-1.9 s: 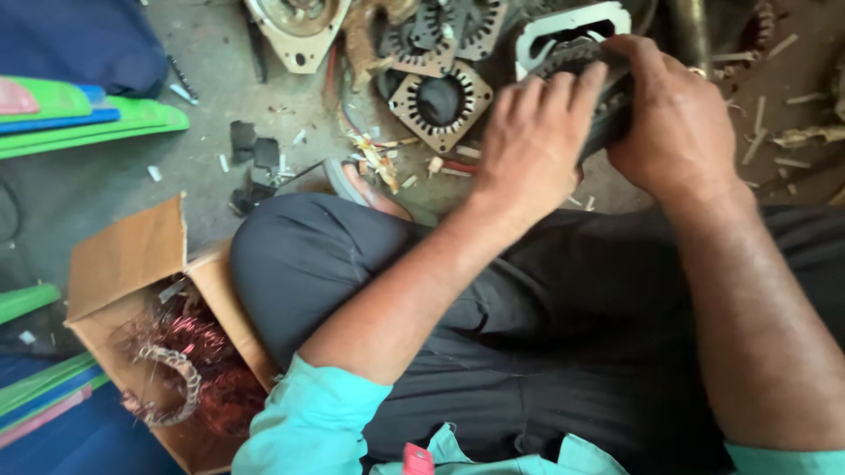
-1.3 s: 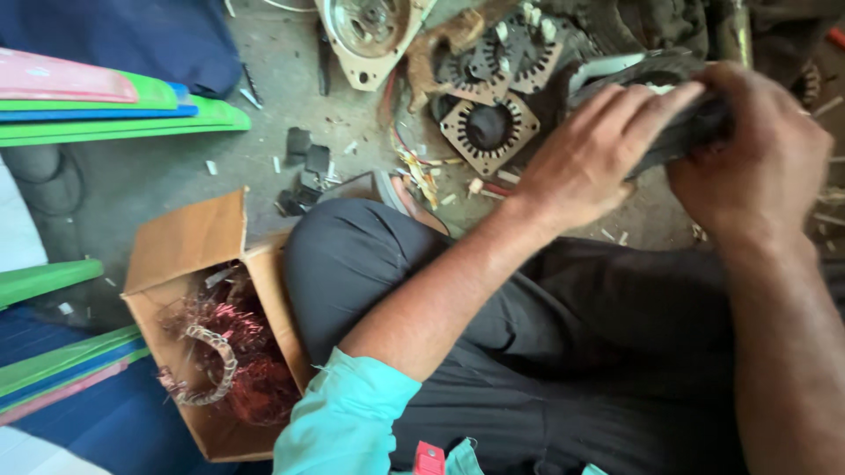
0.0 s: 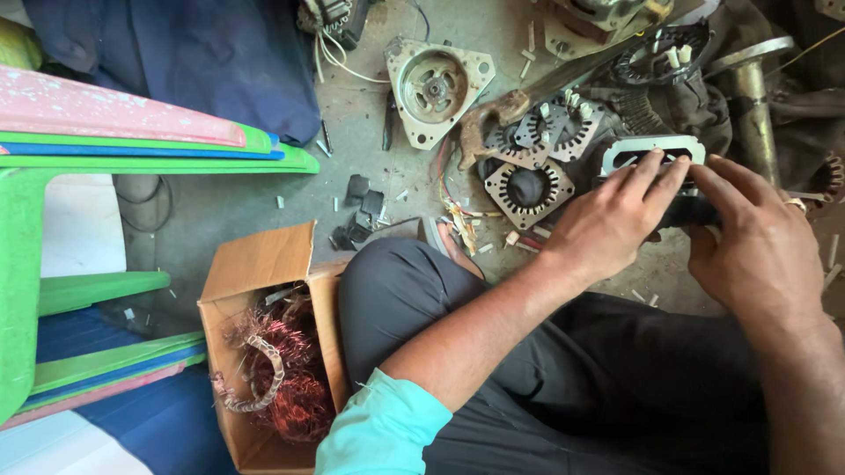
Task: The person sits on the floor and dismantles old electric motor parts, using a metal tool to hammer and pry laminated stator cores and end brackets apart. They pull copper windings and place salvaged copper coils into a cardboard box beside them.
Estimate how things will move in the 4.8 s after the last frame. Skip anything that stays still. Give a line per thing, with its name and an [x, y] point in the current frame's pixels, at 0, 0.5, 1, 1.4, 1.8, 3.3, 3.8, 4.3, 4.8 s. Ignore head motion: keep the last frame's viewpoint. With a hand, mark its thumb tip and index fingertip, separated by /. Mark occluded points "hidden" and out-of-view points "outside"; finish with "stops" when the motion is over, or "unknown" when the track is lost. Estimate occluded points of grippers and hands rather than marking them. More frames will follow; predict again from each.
laminated stator core stack: [679, 198] [682, 175] [681, 190] [679, 201] [680, 202] [691, 195] [668, 196] [675, 187] [661, 194]
left hand: [630, 208]/[681, 155] [669, 204]/[661, 124] [684, 212]/[654, 120] [664, 175]/[655, 158] [643, 178]/[655, 160] [680, 234]/[649, 149] [657, 228]/[639, 153] [676, 228]/[640, 149] [631, 167]/[637, 160]
right hand: [694, 232]/[696, 160] [700, 212]/[724, 165] [702, 219]/[716, 173] [695, 229]/[712, 180] [712, 225]/[720, 184] [736, 210]/[743, 169] [707, 211]/[710, 177] [711, 202]/[713, 163] [677, 239]/[709, 158]

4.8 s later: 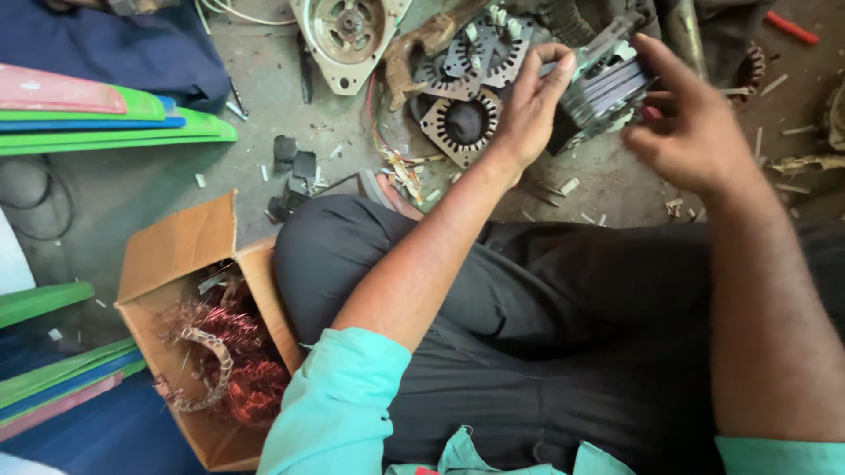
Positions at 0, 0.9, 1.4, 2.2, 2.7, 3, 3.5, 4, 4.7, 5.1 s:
laminated stator core stack: [601, 87] [595, 122] [592, 138] [618, 67] [617, 64] [622, 66] [626, 70] [620, 73] [581, 80] [626, 95]

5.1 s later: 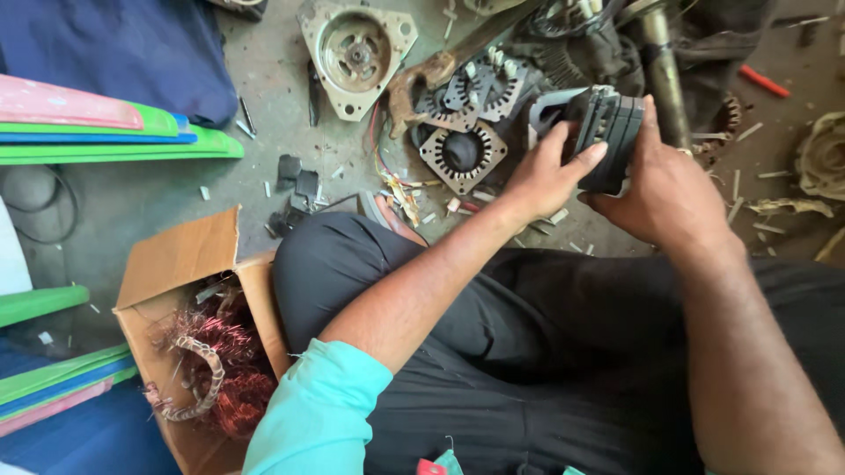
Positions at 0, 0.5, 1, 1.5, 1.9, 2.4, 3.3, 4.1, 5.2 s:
laminated stator core stack: [605, 139] [564, 150] [580, 138] [577, 115] [567, 113] [574, 134] [569, 140] [559, 141] [596, 134]
metal rod with flat disc head: [664, 77] [664, 77] [664, 77] [664, 77] [653, 68] [689, 91] [758, 440] outside outside
left hand: [600, 150]/[586, 130] [562, 162]/[548, 148] [595, 167]/[572, 129] [592, 124]/[576, 107] [595, 151]/[556, 111] [588, 159]/[557, 123] [544, 111]/[551, 121] [586, 172]/[559, 166] [577, 148]/[588, 114]
right hand: [589, 200]/[662, 93] [575, 202]/[600, 132] [789, 146]/[827, 75] [763, 86]/[783, 71] [644, 142]/[698, 118] [693, 149]/[683, 157] [661, 400]/[644, 348] outside/[781, 418] [744, 444]/[774, 379]

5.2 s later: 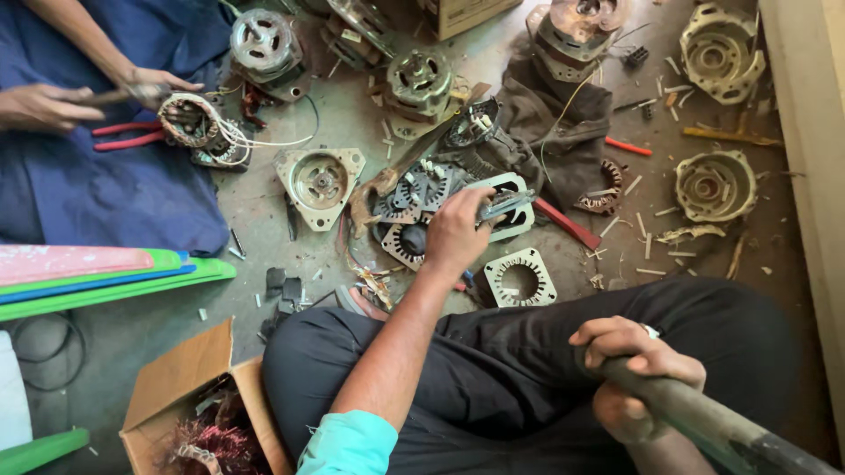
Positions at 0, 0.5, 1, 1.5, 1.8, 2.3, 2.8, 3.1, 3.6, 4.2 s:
metal rod with flat disc head: [713, 425] [552, 280] [671, 399] [574, 279] [697, 375] [613, 271] [577, 279] [626, 277] [546, 270] [683, 430]
left hand: [493, 219]/[492, 193] [477, 219]/[479, 207] [476, 212]/[473, 195] [476, 209]/[479, 202] [469, 207]/[482, 194] [471, 207]/[485, 193] [466, 210]/[482, 193] stops
right hand: [634, 413]/[644, 357] [527, 332]/[519, 326] [610, 417]/[605, 360] [566, 322]/[547, 307] [628, 396]/[620, 343] [593, 317]/[570, 305] [544, 310]/[525, 323] [596, 328]/[575, 304] [525, 310]/[517, 321] [591, 382]/[600, 372]

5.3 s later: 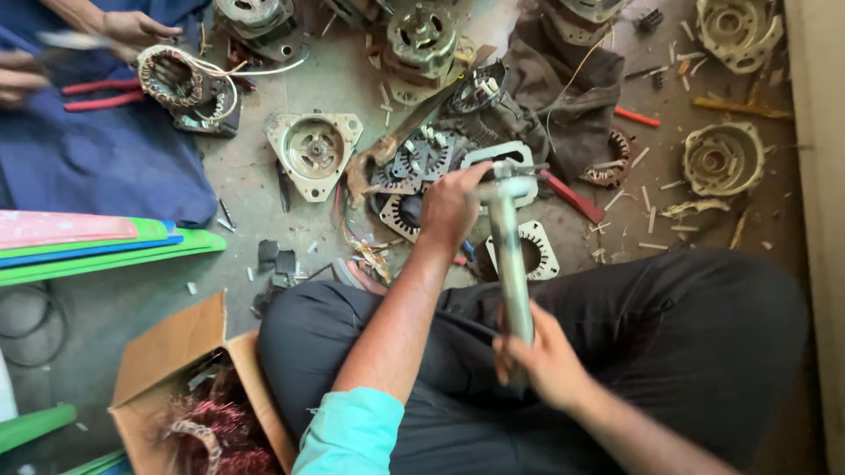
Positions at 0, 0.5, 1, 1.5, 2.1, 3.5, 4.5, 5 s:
metal rod with flat disc head: [511, 270] [659, 339] [704, 333] [561, 251] [577, 248] [732, 397] [666, 308] [698, 349]
right hand: [501, 344]/[501, 320] [532, 332]/[544, 320] [587, 323]/[618, 306] [537, 313]/[533, 301] [539, 303]/[536, 292] [619, 346]/[641, 345] [546, 320]/[555, 313] [592, 330]/[612, 311]

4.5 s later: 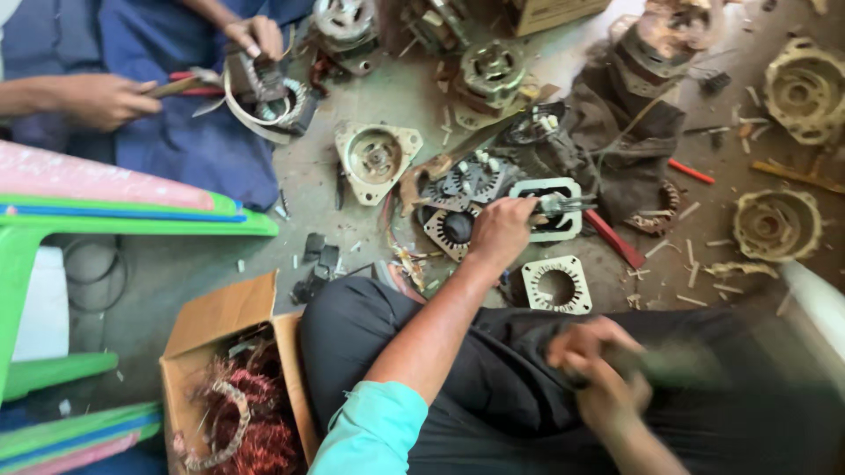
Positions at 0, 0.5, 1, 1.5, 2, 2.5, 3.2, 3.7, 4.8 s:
laminated stator core stack: [557, 207] [556, 209] [551, 203] [560, 205] [559, 210] [550, 212] [430, 230] [443, 220] [555, 220]
metal rod with flat disc head: [700, 364] [729, 409] [593, 276] [713, 421] [631, 279] [747, 413] [696, 452] [713, 461] [671, 408]
left hand: [522, 213]/[536, 201] [524, 217]/[535, 208] [523, 213]/[534, 204] [525, 214]/[537, 203] [530, 218]/[542, 207] [521, 221]/[523, 202] [396, 197]/[421, 221] [428, 208]/[442, 207] [553, 222]/[558, 227]
right hand: [576, 355]/[585, 350] [623, 372]/[645, 357] [569, 331]/[563, 321] [642, 395]/[662, 379] [604, 330]/[596, 309] [663, 385]/[675, 386] [655, 438]/[652, 436] [662, 455]/[670, 444] [618, 392]/[619, 389]

